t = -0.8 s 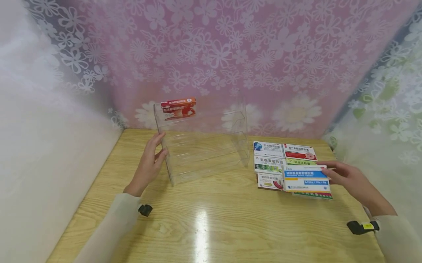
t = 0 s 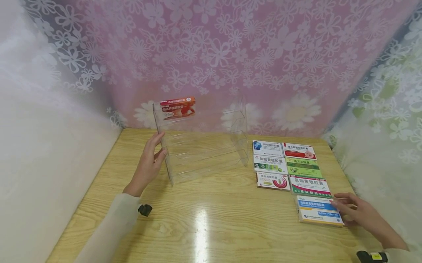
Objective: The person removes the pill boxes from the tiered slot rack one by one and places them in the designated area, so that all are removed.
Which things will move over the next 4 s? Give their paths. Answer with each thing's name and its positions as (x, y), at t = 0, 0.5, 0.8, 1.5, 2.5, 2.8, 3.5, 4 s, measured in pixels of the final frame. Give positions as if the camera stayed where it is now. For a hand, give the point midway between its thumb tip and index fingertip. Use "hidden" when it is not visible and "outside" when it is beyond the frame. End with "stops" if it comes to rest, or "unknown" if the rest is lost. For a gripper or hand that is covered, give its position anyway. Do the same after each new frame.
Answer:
red and orange pill box: (178, 108) (178, 108) (178, 108) (178, 108) (174, 104) (196, 98) (269, 153) (277, 197)
right hand: (335, 197) (331, 195) (334, 191) (273, 127) (190, 98) (216, 93) (287, 149) (292, 188)

